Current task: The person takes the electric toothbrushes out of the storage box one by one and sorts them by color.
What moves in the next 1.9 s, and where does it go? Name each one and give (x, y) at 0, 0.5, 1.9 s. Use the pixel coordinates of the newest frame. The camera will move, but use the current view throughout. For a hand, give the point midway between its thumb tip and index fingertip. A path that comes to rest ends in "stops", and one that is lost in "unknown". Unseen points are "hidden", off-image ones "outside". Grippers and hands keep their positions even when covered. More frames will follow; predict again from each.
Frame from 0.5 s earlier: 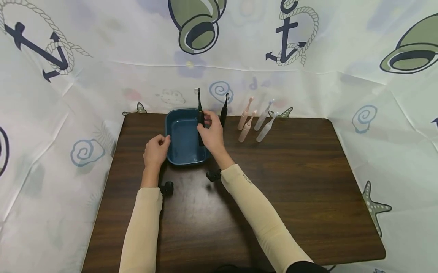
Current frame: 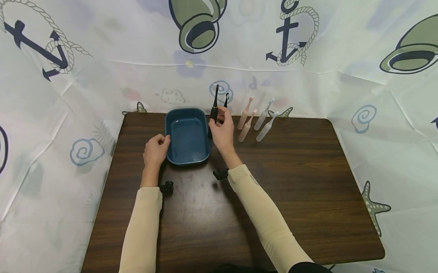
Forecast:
black electric toothbrush: (214, 112) (222, 114) (226, 121)
right hand: (208, 113) (216, 113) (220, 121)

